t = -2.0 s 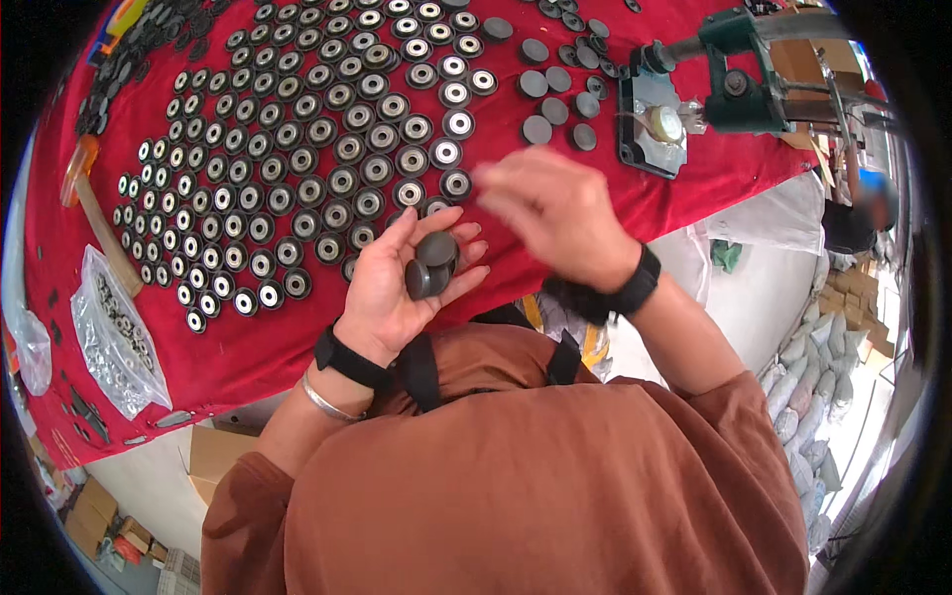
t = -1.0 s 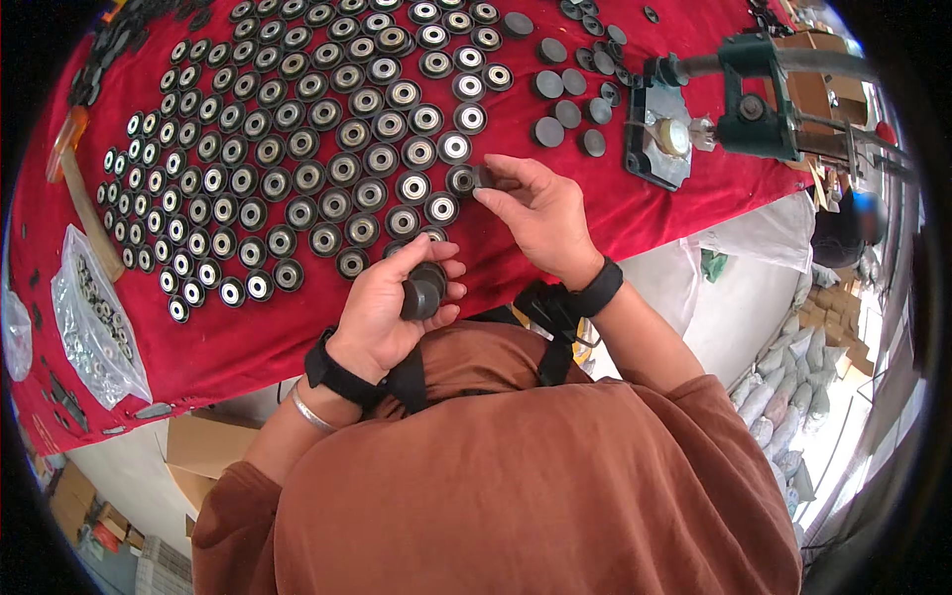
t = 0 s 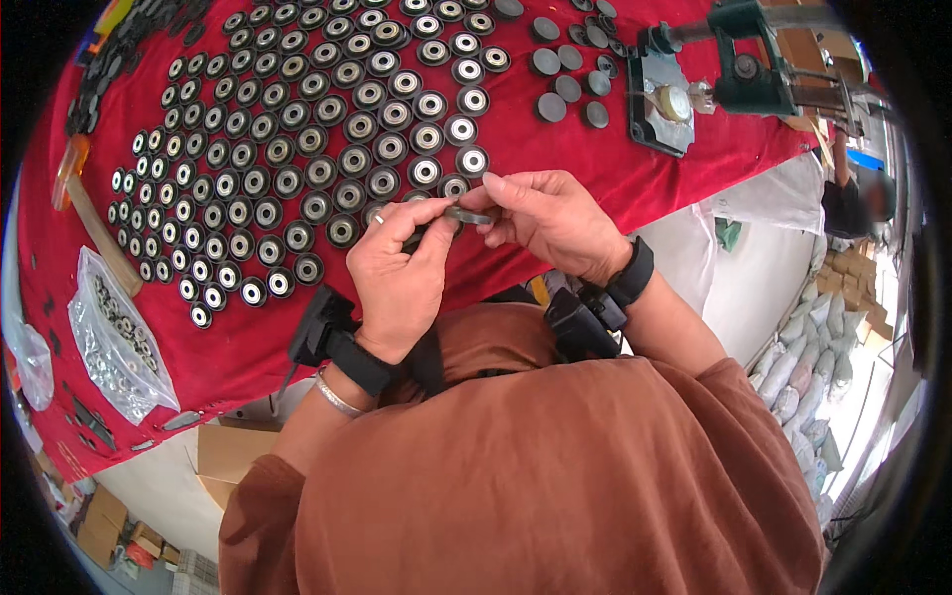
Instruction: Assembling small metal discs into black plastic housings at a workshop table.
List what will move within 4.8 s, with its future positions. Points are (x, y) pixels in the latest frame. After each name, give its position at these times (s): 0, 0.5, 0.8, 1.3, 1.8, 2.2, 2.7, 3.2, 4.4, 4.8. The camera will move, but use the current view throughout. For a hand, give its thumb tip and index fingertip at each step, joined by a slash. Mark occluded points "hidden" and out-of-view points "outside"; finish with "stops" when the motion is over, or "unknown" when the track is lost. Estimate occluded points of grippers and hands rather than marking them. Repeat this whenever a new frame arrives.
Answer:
small stack of black plastic caps: (415, 238) (417, 252) (415, 256) (429, 267) (445, 303) (434, 306) (424, 309) (426, 305) hidden hidden
round black plastic cap: (469, 217) (497, 178) (470, 160) (465, 157) (548, 118) (548, 118) (548, 118) (548, 118) hidden hidden
round black plastic cap: hidden hidden hidden hidden (460, 277) (475, 211) (450, 196) (444, 194) (553, 133) (553, 133)
round black plastic cap: hidden hidden hidden hidden hidden hidden hidden hidden (470, 282) (473, 255)
left hand: (450, 222)/(449, 205) (448, 233)/(449, 218) (444, 238)/(446, 230) (431, 224)/(451, 216) (461, 293)/(463, 225) (451, 263)/(461, 254) (431, 264)/(443, 258) (432, 262)/(446, 253) (468, 313)/(487, 267) (464, 263)/(474, 266)
right hand: (496, 179)/(469, 198) (491, 201)/(495, 172) (478, 185)/(466, 157) (489, 187)/(479, 153) (468, 263)/(463, 255) (489, 218)/(491, 210) (473, 228)/(462, 189) (463, 225)/(450, 194) (485, 276)/(488, 269) (492, 228)/(498, 228)

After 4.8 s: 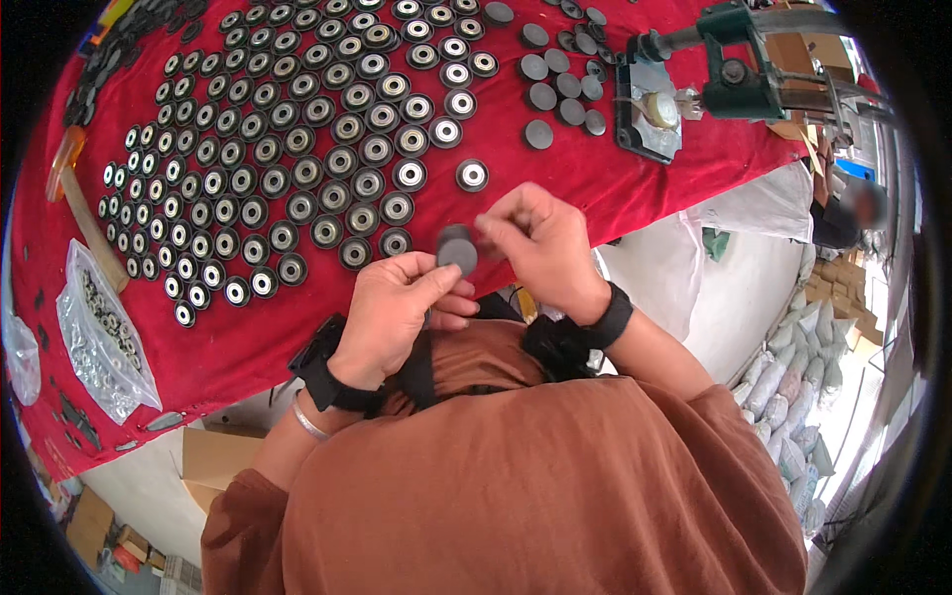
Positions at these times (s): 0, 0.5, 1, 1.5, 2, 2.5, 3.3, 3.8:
round black plastic cap: (454, 237) (424, 267) (484, 174) (469, 175) (523, 137) (523, 137) (523, 137) hidden
round black plastic cap: (457, 257) (461, 333) (441, 324) (444, 317) (437, 272) (464, 104) (459, 109) (369, 290)
left hand: (447, 265)/(457, 269) (453, 338)/(455, 345) (434, 335)/(433, 340) (437, 324)/(439, 331) (425, 283)/(432, 287) (422, 283)/(425, 274) (408, 271)/(414, 267) (331, 214)/(388, 225)
right hand: (476, 230)/(481, 231) (450, 267)/(449, 239) (494, 189)/(488, 170) (480, 213)/(472, 173) (458, 245)/(458, 226) (470, 98)/(473, 95) (459, 111)/(488, 106) (442, 146)/(445, 129)

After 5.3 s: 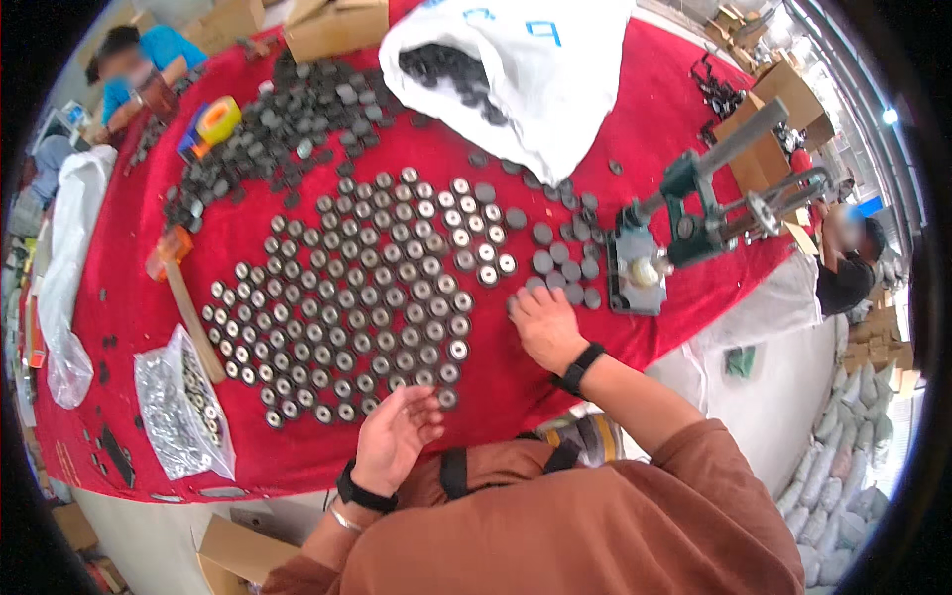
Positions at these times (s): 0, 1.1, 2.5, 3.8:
white woven sack of caps: (521, 77) (526, 48) (483, 44) (483, 44)
handful of black plastic caps: hidden (484, 84) (309, 149) hidden
left hand: (392, 388)/(423, 393) (298, 443)/(306, 459) (306, 439)/(312, 451) (307, 435)/(315, 455)
right hand: (518, 325)/(514, 313) (470, 91)/(484, 85) (318, 184)/(334, 128) (359, 88)/(382, 83)

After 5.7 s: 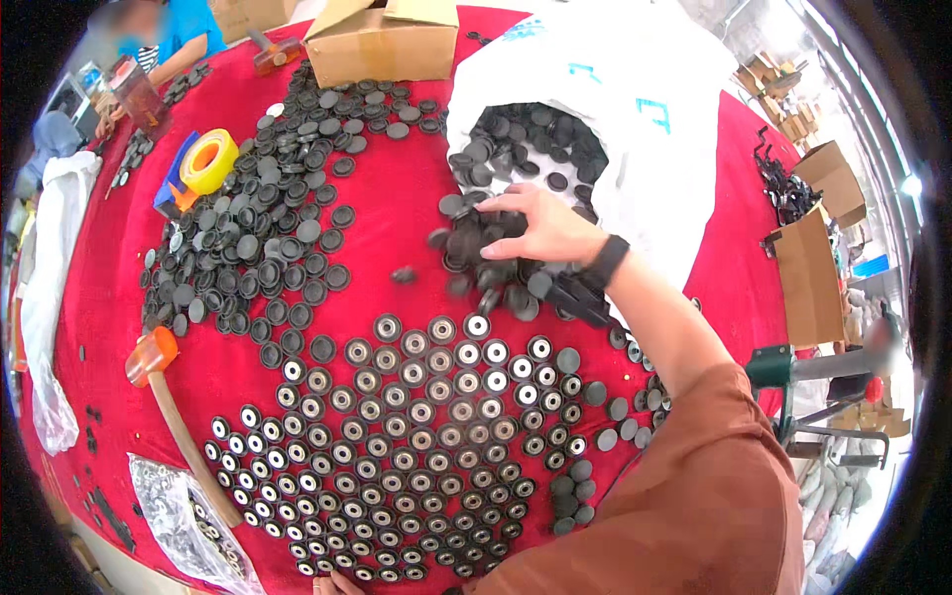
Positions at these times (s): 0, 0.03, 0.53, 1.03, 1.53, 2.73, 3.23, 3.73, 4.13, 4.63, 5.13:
heap of black plastic caps: (488, 250) (482, 253) (438, 271) stops
bunch of black plastic caps: hidden hidden hidden hidden hidden (398, 497) (398, 505) (386, 502) (410, 480) (411, 484) (408, 512)
left hand: (334, 569)/(340, 584) (335, 569)/(340, 584) (332, 572)/(340, 586) (337, 569)/(343, 581) (338, 567)/(345, 583) (373, 475)/(403, 467) (383, 487)/(403, 475) (362, 480)/(393, 473) (387, 461)/(414, 450) (390, 460)/(419, 452) (395, 473)/(412, 473)
right hand: (492, 253)/(487, 212) (488, 235)/(488, 197) (492, 190)/(496, 163) (329, 315)/(319, 297) (402, 255)/(404, 235) (437, 232)/(431, 218) (367, 253)/(364, 232) (457, 256)/(455, 245) (447, 294)/(465, 278) (448, 301)/(443, 299) (506, 296)/(505, 276)

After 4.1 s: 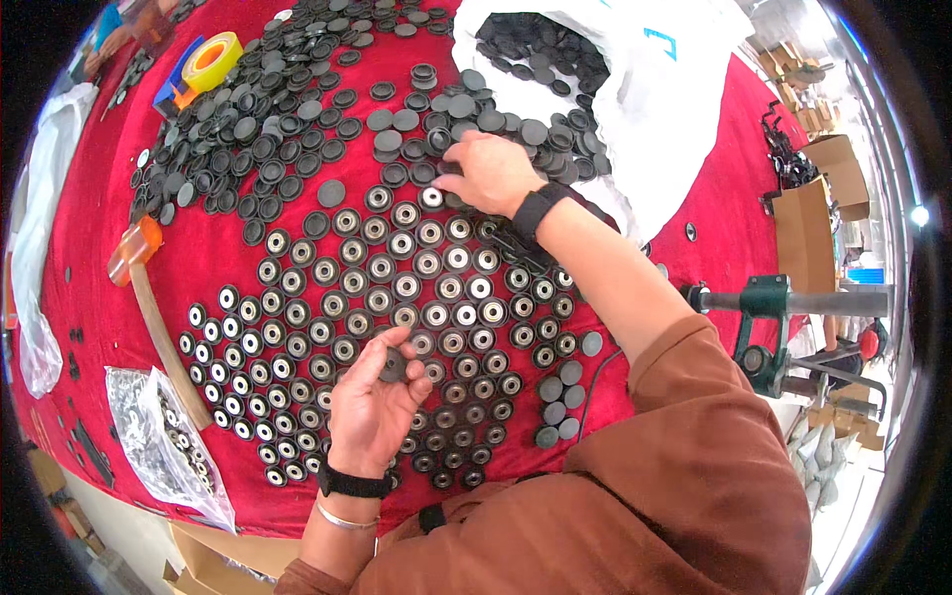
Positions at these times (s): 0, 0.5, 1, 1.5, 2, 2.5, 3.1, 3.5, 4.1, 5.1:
bunch of black plastic caps: (391, 364) (393, 368) (387, 400) (396, 394) (398, 393) (404, 391) (426, 390) (414, 392) (431, 375) (430, 391)
left hand: (369, 341)/(398, 331) (372, 339)/(403, 333) (376, 353)/(394, 355) (383, 352)/(403, 357) (385, 352)/(404, 355) (393, 348)/(414, 350) (412, 352)/(429, 349) (406, 356)/(417, 351) (402, 339)/(437, 334) (411, 355)/(432, 358)
right hand: (445, 180)/(464, 168) (447, 176)/(441, 178) (506, 183)/(505, 166) (462, 155)/(466, 152) (460, 152)/(457, 143) (509, 227)/(512, 205) (544, 223)/(550, 203) (558, 206)/(558, 198) (507, 297)/(493, 272) (480, 146)/(483, 114)

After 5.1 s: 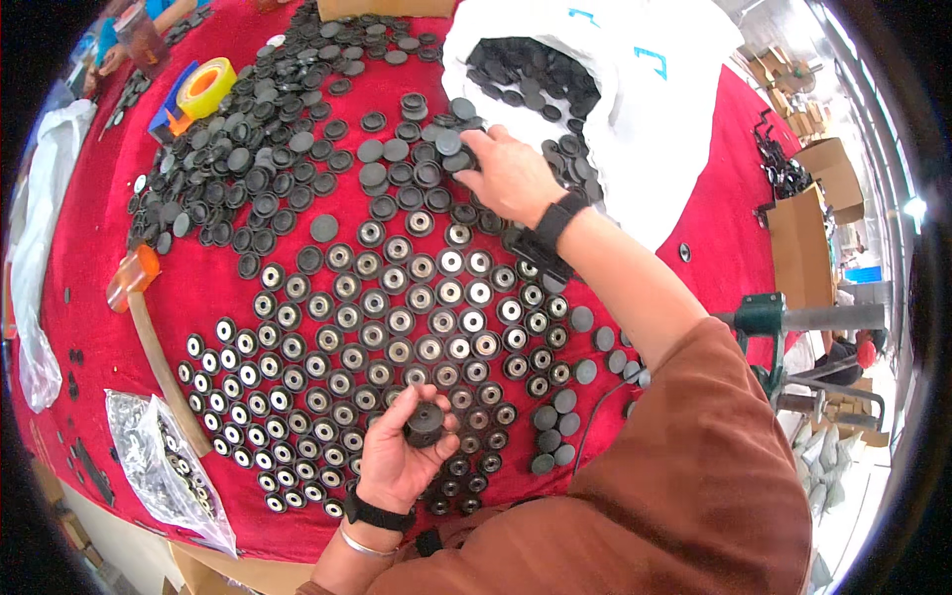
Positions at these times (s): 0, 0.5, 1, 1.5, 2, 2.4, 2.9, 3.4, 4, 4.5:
heap of black plastic caps: (439, 161) (421, 137) hidden hidden hidden hidden hidden hidden hidden hidden
bunch of black plastic caps: (424, 424) (412, 428) (406, 422) (352, 395) (360, 394) (358, 407) (378, 408) (373, 415) (365, 396) (371, 420)
left hand: (404, 389)/(424, 392) (389, 396)/(409, 398) (375, 388)/(405, 392) (312, 364)/(332, 356) (325, 363)/(350, 348) (324, 373)/(342, 369) (342, 371)/(363, 370) (339, 378)/(362, 377) (322, 369)/(345, 348) (334, 384)/(353, 378)
right hand: (469, 175)/(472, 142) (434, 173)/(431, 150) (361, 168)/(371, 152) (414, 160)/(435, 145) (401, 235)/(396, 222) (443, 131)/(447, 120) (424, 155)/(407, 128) (430, 155)/(426, 138) (384, 284)/(399, 254) (531, 147)/(536, 140)

